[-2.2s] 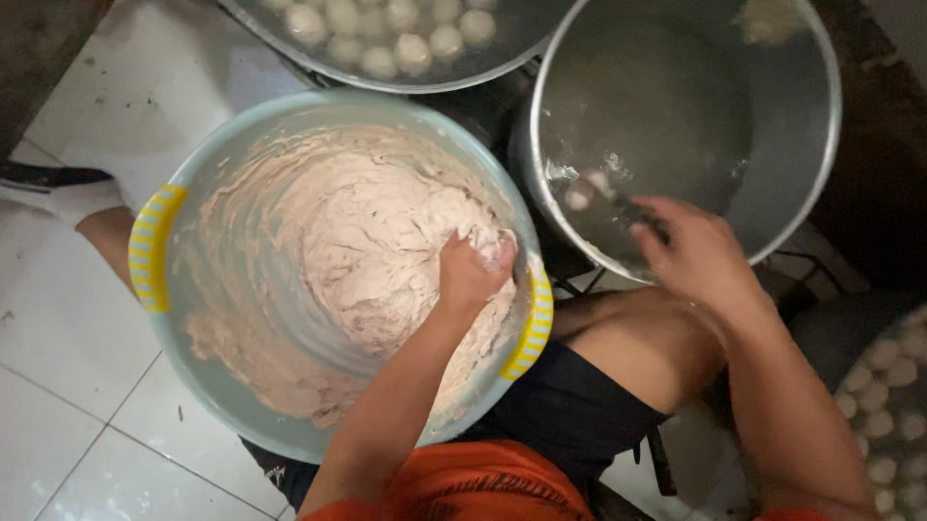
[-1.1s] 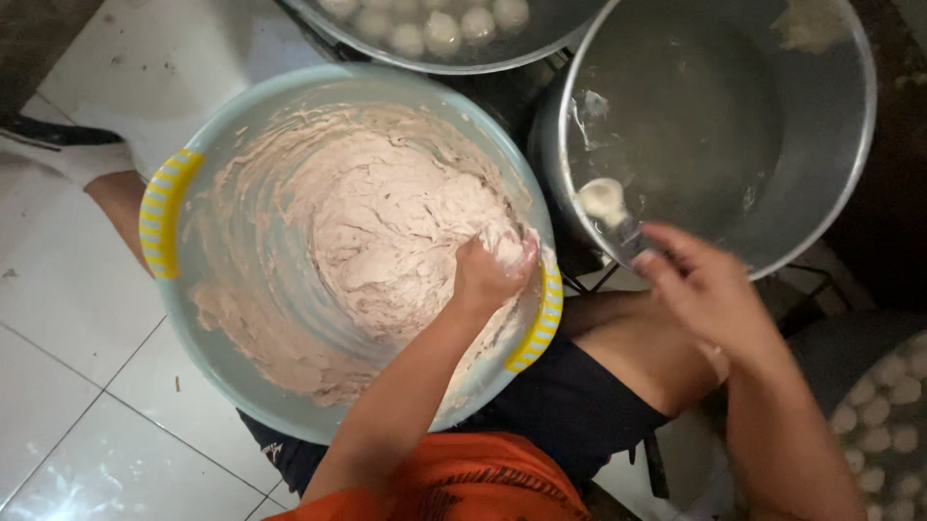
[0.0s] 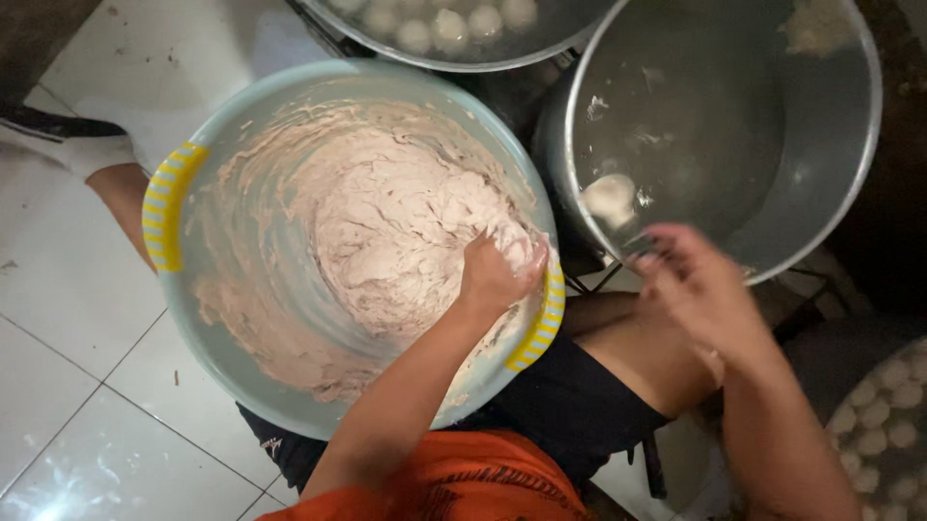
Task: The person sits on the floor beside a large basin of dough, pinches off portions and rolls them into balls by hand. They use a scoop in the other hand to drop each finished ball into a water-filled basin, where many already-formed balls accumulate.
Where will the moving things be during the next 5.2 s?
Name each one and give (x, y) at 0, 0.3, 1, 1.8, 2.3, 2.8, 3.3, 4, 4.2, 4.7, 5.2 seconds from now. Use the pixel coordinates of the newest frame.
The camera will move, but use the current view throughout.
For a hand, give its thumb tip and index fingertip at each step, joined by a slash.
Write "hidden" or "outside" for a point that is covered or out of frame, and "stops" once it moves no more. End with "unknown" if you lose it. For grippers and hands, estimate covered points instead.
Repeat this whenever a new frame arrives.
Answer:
small scoop with black handle: (627, 229) (564, 268) (659, 183) (678, 188) (669, 171) (569, 277) (640, 214) (579, 259) (629, 214) (571, 268) (625, 210)
large mass of pale pink dough: (406, 234) (405, 232) (444, 247) (419, 250) (417, 240) (411, 236) stops
dough ball: hidden hidden hidden hidden hidden (532, 254) (601, 201) hidden hidden hidden hidden
dough ball: hidden hidden hidden hidden hidden hidden hidden (556, 232) (600, 193) hidden hidden
dough ball: hidden hidden hidden hidden hidden hidden hidden hidden hidden (532, 254) (602, 184)
left hand: (542, 244)/(530, 243) (546, 261)/(539, 253) (402, 83)/(392, 98) (328, 265)/(315, 289) (509, 297)/(507, 286) (545, 258)/(535, 248) (522, 248)/(510, 236) (526, 251)/(486, 242) (517, 248)/(503, 226) (548, 261)/(536, 247) (511, 244)/(491, 233)
right hand: (641, 264)/(634, 238) (592, 296)/(582, 258) (675, 212)/(678, 176) (695, 222)/(704, 194) (680, 213)/(693, 181) (593, 307)/(586, 267) (653, 237)/(652, 202) (616, 292)/(596, 260) (650, 249)/(647, 208) (597, 299)/(589, 259) (646, 244)/(641, 203)

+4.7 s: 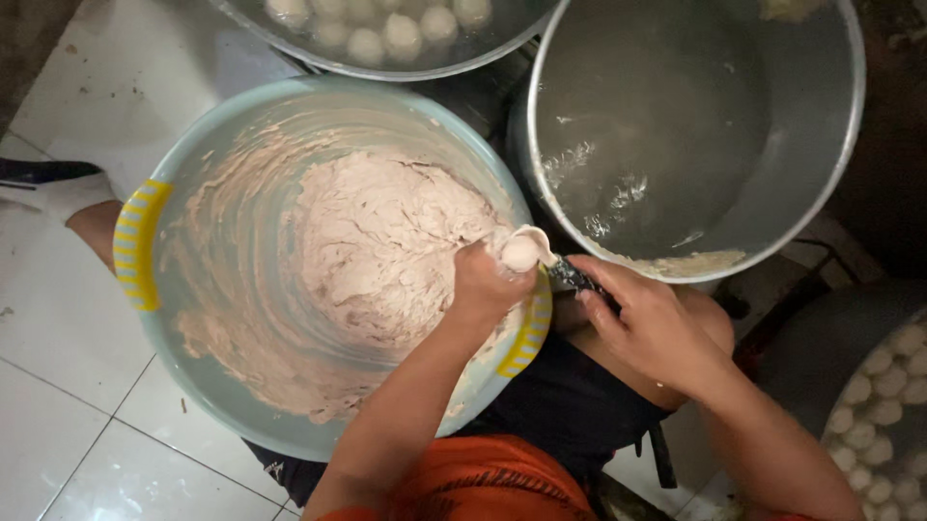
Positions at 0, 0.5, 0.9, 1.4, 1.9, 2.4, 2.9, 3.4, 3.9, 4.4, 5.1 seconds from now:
small scoop with black handle: (558, 266) (609, 200) (603, 231) (554, 263) (627, 204) (546, 269) (607, 178) (600, 228) (585, 226) (568, 254) (622, 193)
dough ball: (519, 253) (583, 176) hidden hidden hidden hidden hidden hidden hidden hidden hidden
dough ball: hidden hidden hidden hidden hidden (518, 247) (582, 158) hidden hidden hidden hidden
dough ball: hidden hidden hidden hidden hidden hidden hidden hidden hidden (505, 254) (582, 184)
left hand: (537, 258)/(523, 244) (499, 243)/(479, 233) (526, 244)/(520, 236) (523, 257)/(509, 237) (515, 244)/(502, 235) (523, 265)/(495, 251) (438, 251)/(406, 251) (532, 243)/(519, 223) (511, 244)/(477, 243) (533, 248)/(510, 242) (516, 247)/(504, 237)
right hand: (587, 296)/(575, 255) (633, 233)/(625, 191) (626, 267)/(612, 233) (589, 290)/(563, 259) (644, 234)/(644, 198) (575, 296)/(552, 265) (631, 218)/(619, 183) (627, 260)/(617, 233) (619, 257)/(602, 224) (603, 291)/(590, 253) (643, 223)/(642, 181)

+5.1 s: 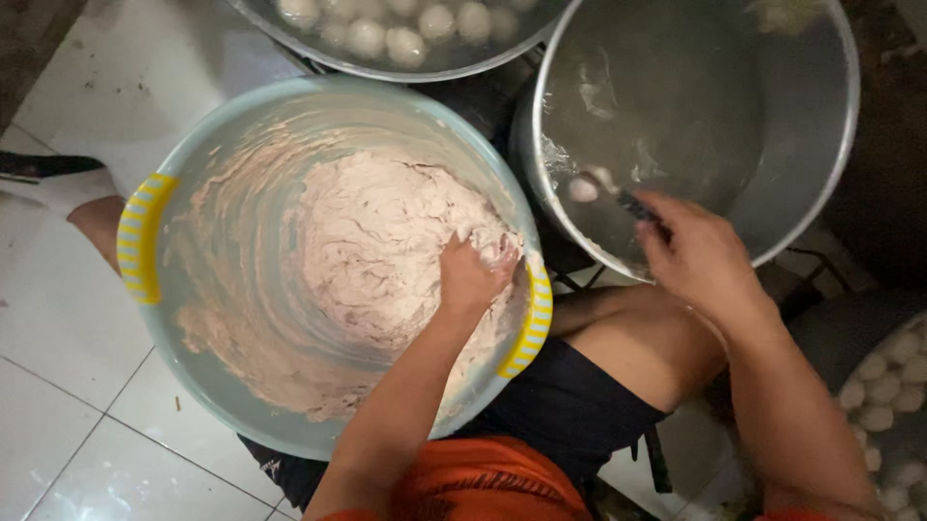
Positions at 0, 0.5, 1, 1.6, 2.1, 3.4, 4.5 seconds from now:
small scoop with black handle: (621, 197) (547, 272) (582, 238) (623, 164) (560, 265) (561, 266) (579, 245)
dough ball: hidden (520, 252) (558, 211) hidden hidden hidden hidden
left hand: (516, 250)/(505, 239) (534, 257)/(528, 247) (313, 258)/(307, 246) (488, 312)/(485, 297) (536, 254)/(524, 250) (514, 259)/(502, 245) (492, 246)/(447, 225)
right hand: (642, 227)/(641, 186) (576, 302)/(563, 261) (612, 260)/(591, 229) (642, 198)/(652, 169) (587, 295)/(577, 250) (597, 294)/(572, 261) (611, 271)/(594, 241)

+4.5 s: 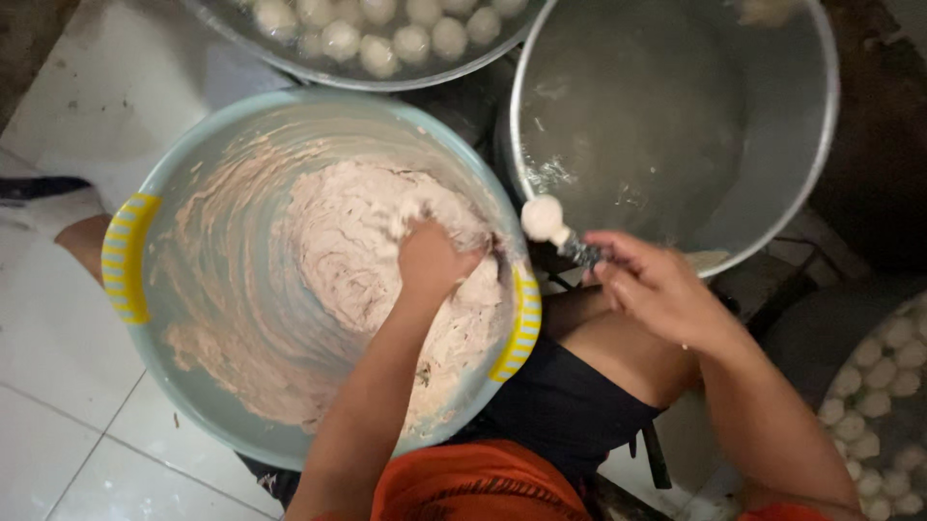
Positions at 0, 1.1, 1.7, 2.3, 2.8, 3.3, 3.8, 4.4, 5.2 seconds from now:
small scoop with black handle: (569, 245) (544, 273) (573, 258) (554, 270) (600, 197) (555, 265) (589, 204) (623, 179) (653, 250)
large mass of pale pink dough: (388, 253) (384, 254) (385, 249) (392, 251) (389, 251) (385, 248) (392, 252) (387, 251) (410, 269)
dough ball: hidden hidden (497, 269) (524, 247) (573, 175) hidden hidden hidden hidden
dough ball: hidden hidden hidden hidden hidden (516, 257) (568, 174) (563, 140) hidden
left hand: (484, 249)/(438, 229) (499, 271)/(478, 253) (520, 261)/(506, 255) (482, 266)/(429, 267) (508, 264)/(502, 251) (537, 266)/(524, 255) (486, 275)/(434, 271) (523, 249)/(512, 244) (405, 183)/(393, 199)
right hand: (602, 270)/(584, 240) (578, 297)/(556, 267) (604, 287)/(592, 246) (585, 294)/(560, 267) (627, 228)/(620, 189) (587, 296)/(577, 260) (612, 237)/(601, 198) (643, 217)/(646, 191) (648, 283)/(654, 248)

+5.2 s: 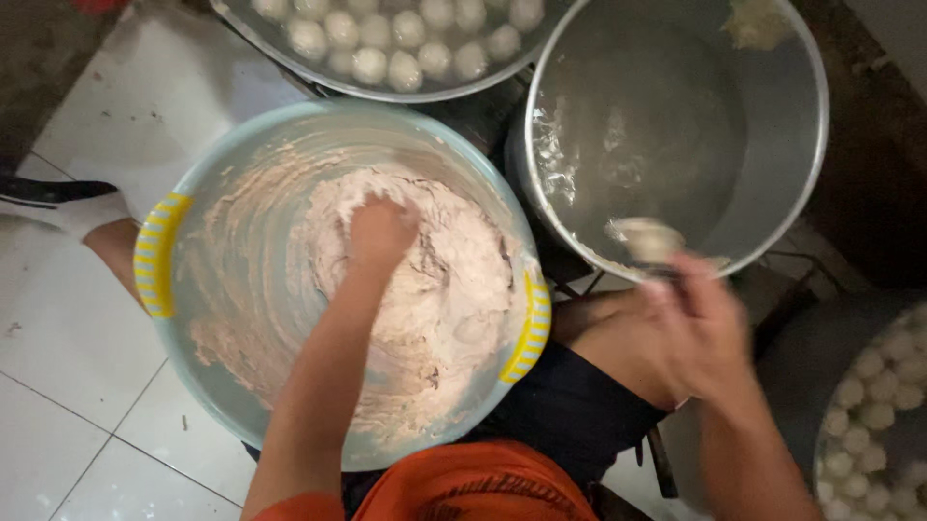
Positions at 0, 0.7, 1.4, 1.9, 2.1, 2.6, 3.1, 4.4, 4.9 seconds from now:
small scoop with black handle: (656, 258) hidden hidden hidden hidden hidden (696, 231) (595, 239) (545, 275)
large mass of pale pink dough: (420, 275) (417, 274) (411, 273) (394, 272) (395, 266) (396, 257) (406, 265) (405, 260) (402, 256)
left hand: (417, 192)/(404, 208) (414, 232)/(396, 230) (428, 262)/(392, 267) (352, 332)/(342, 329) (413, 365)/(400, 358) (433, 252)/(409, 238) (487, 258)/(474, 253) (515, 257)/(506, 254) (528, 279)/(511, 261)
right hand: (652, 289)/(657, 255) (658, 355)/(662, 361) (613, 340)/(619, 348) (605, 347)/(609, 355) (607, 356)/(612, 364) (675, 339)/(694, 333) (691, 278)/(703, 243) (619, 269)/(608, 239) (580, 298)/(556, 268)

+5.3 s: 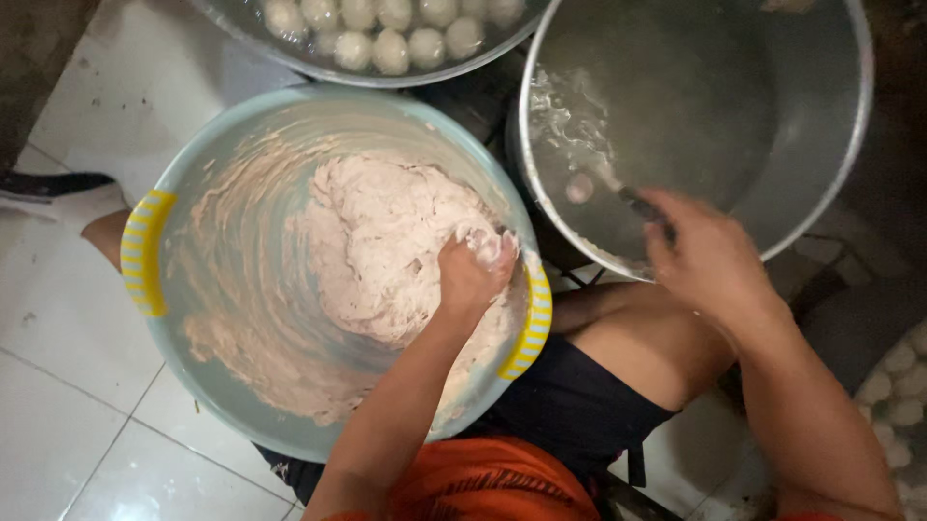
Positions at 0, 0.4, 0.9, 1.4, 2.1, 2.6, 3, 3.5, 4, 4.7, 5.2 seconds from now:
small scoop with black handle: (626, 195) (557, 269) (599, 196) (641, 172) (596, 219) (567, 254) (569, 254) (628, 214) (549, 279) (620, 160) (568, 257)
dough ball: hidden (518, 253) (577, 166) (587, 149) hidden hidden hidden hidden hidden hidden hidden
dough ball: hidden hidden hidden hidden hidden (514, 252) (540, 228) hidden hidden hidden hidden
left hand: (510, 237)/(502, 244) (533, 257)/(515, 251) (485, 238)/(448, 223) (523, 235)/(513, 233) (509, 238)/(469, 228) (536, 247)/(516, 240) (523, 253)/(503, 241) (520, 251)/(504, 248) (519, 266)/(500, 260) (516, 245)/(513, 234) (541, 249)/(522, 242)
right hand: (643, 228)/(640, 185) (581, 297)/(570, 258) (624, 229)/(613, 201) (648, 216)/(655, 191) (627, 259)/(615, 219) (605, 291)/(590, 253) (604, 280)/(583, 247) (644, 253)/(642, 216) (579, 304)/(557, 274) (646, 196)/(645, 160) (598, 296)/(592, 254)

